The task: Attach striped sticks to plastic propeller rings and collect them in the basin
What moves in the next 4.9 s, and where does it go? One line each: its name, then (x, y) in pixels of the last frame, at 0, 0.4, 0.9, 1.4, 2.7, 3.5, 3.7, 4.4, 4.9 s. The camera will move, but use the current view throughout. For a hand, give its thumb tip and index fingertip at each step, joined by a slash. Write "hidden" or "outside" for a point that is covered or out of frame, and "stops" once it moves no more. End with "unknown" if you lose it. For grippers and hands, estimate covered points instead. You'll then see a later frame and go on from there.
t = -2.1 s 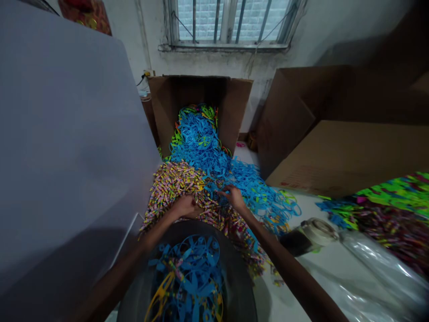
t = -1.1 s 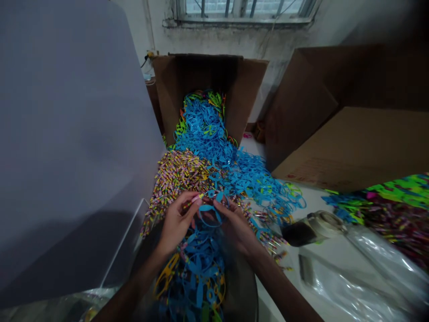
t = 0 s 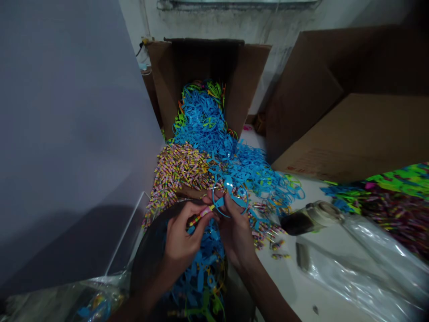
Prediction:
blue propeller ring: (229, 199) (231, 201) (221, 203) hidden hidden hidden hidden hidden hidden
blue propeller ring: hidden hidden hidden hidden (220, 200) (236, 207) (238, 207) (247, 203) (252, 201)
striped stick: hidden hidden hidden hidden (197, 196) (216, 223) (218, 225) (220, 219) (231, 213)
left hand: (210, 214)/(208, 213) (210, 218)/(210, 217) (201, 216)/(202, 216) (199, 189)/(199, 184) (199, 199)/(203, 200) (212, 235)/(221, 222) (212, 236)/(221, 222) (214, 231)/(218, 216) (197, 220)/(203, 219)
right hand: (225, 193)/(215, 192) (224, 198)/(216, 198) (225, 202)/(211, 202) (222, 185)/(224, 182) (222, 192)/(213, 198) stops

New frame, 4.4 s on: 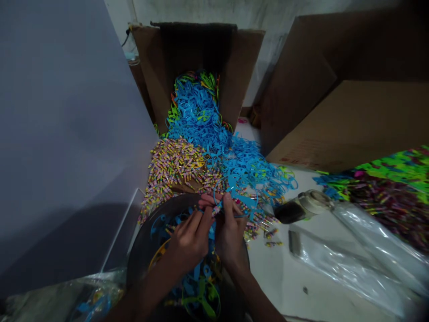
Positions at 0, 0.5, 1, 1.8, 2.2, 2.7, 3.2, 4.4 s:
striped stick: (214, 211) (225, 205) hidden hidden hidden hidden hidden hidden
blue propeller ring: hidden hidden hidden (221, 206) (218, 217) (218, 223) (216, 221) hidden
striped stick: hidden hidden hidden (198, 194) (196, 196) (190, 205) (189, 206) hidden
left hand: (209, 223)/(212, 209) (191, 213)/(197, 212) (195, 185)/(193, 182) (204, 193)/(206, 193) (197, 195)/(201, 195) (198, 204)/(195, 211) (198, 203)/(190, 215) (216, 183)/(216, 177)

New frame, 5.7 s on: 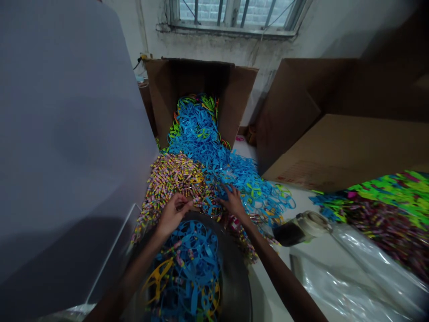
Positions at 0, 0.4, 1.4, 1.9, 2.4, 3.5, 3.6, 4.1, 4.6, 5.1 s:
blue propeller ring: (225, 190) (230, 190) (213, 242) (212, 245) (217, 245) (210, 256) (210, 255) hidden hidden hidden
striped stick: (188, 203) (191, 207) (185, 234) (182, 236) (181, 230) (180, 245) (182, 245) hidden hidden hidden
left hand: (193, 202)/(187, 203) (190, 207)/(193, 204) (190, 234)/(191, 244) (191, 237)/(190, 249) (188, 232)/(192, 236) (189, 247)/(190, 250) (192, 246)/(191, 252) (169, 207)/(170, 209) (176, 194)/(174, 194) (190, 208)/(191, 206)
right hand: (218, 192)/(222, 188) (237, 185)/(232, 181) (198, 235)/(200, 239) (197, 240)/(199, 246) (205, 234)/(210, 239) (196, 250)/(199, 254) (196, 248)/(199, 253) (211, 205)/(208, 197) (216, 193)/(212, 192) (205, 201)/(202, 200)

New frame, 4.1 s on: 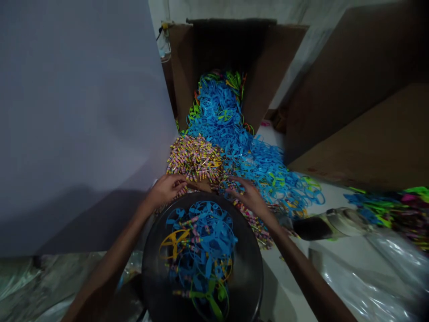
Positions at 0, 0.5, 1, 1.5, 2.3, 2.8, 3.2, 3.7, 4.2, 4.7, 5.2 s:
blue propeller ring: hidden hidden (230, 188) (231, 192) (232, 202) (233, 207) hidden hidden hidden hidden hidden
striped stick: hidden hidden (204, 188) (202, 206) (202, 210) (203, 214) hidden hidden hidden hidden hidden
blue propeller ring: hidden hidden hidden hidden hidden hidden hidden hidden (240, 180) (223, 190) (235, 195)
striped stick: hidden hidden hidden hidden hidden hidden hidden hidden hidden (211, 186) (212, 208)
left hand: (188, 186)/(189, 188) (194, 175)/(192, 174) (211, 187)/(211, 185) (212, 203)/(209, 208) (211, 209)/(209, 212) (214, 213)/(212, 214) (191, 203)/(190, 207) (190, 196)/(190, 195) unknown
right hand: (229, 189)/(226, 180) (236, 178)/(231, 176) (226, 182)/(222, 181) (225, 190)/(219, 189) (224, 201)/(226, 199) (222, 206)/(219, 201) (269, 191)/(248, 182) (238, 186)/(236, 186) (247, 175)/(246, 177) (229, 186)/(231, 183) (237, 187)/(225, 188)

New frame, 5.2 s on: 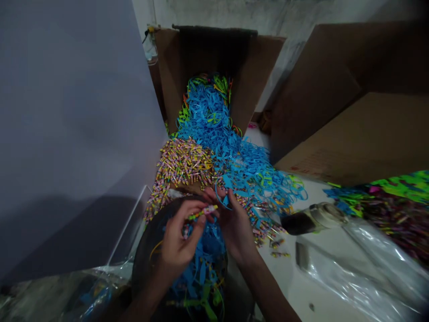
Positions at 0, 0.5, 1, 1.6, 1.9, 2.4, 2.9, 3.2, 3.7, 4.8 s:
striped stick: (203, 212) (208, 221) (201, 213) hidden hidden hidden hidden hidden hidden hidden
blue propeller ring: hidden hidden hidden hidden hidden (238, 167) (220, 200) (226, 196) (231, 203) (231, 211)
striped stick: hidden hidden hidden hidden hidden (188, 182) (201, 192) (210, 223) (211, 232) (210, 235)
left hand: (204, 213)/(205, 205) (209, 226)/(213, 216) (201, 218)/(206, 209) (197, 183)/(197, 178) (193, 174)/(193, 171) (191, 173)/(190, 173) (207, 192)/(209, 184) (213, 220)/(213, 211) (215, 232)/(212, 226) (212, 234)/(216, 237)
right hand: (227, 189)/(216, 190) (226, 197)/(209, 195) (229, 198)/(213, 194) (217, 181)/(219, 177) (227, 178)/(229, 171) (239, 162)/(240, 165) (212, 201)/(208, 201) (232, 191)/(215, 185) (233, 200)/(215, 193) (224, 210)/(205, 206)

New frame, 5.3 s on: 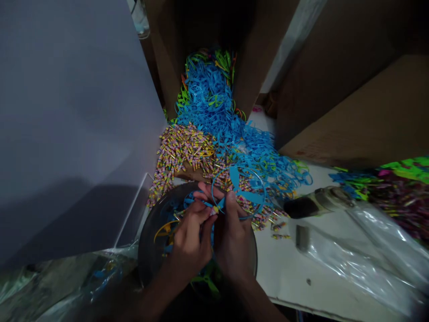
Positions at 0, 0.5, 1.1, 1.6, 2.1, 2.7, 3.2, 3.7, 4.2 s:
blue propeller ring: (238, 192) (218, 182) hidden hidden hidden hidden hidden hidden hidden
striped stick: (212, 212) (192, 206) hidden hidden hidden hidden hidden hidden hidden
blue propeller ring: hidden hidden hidden (239, 167) (260, 157) (229, 185) (235, 185) (236, 188) (237, 189)
striped stick: hidden hidden hidden hidden (189, 165) (204, 180) (206, 200) stops
left hand: (211, 217)/(213, 214) (199, 206)/(199, 205) (181, 172)/(178, 168) (190, 166)/(187, 168) (196, 165)/(191, 164) (208, 186)/(207, 178) (210, 202)/(214, 197) (209, 204)/(214, 199) (206, 202)/(212, 206)
right hand: (229, 191)/(207, 188) (248, 183)/(231, 176) (229, 168)/(229, 166) (235, 164)/(234, 164) (267, 148)/(263, 147) (228, 181)/(224, 180) (230, 182)/(228, 186) (225, 189)/(226, 192) (224, 191)/(223, 196)

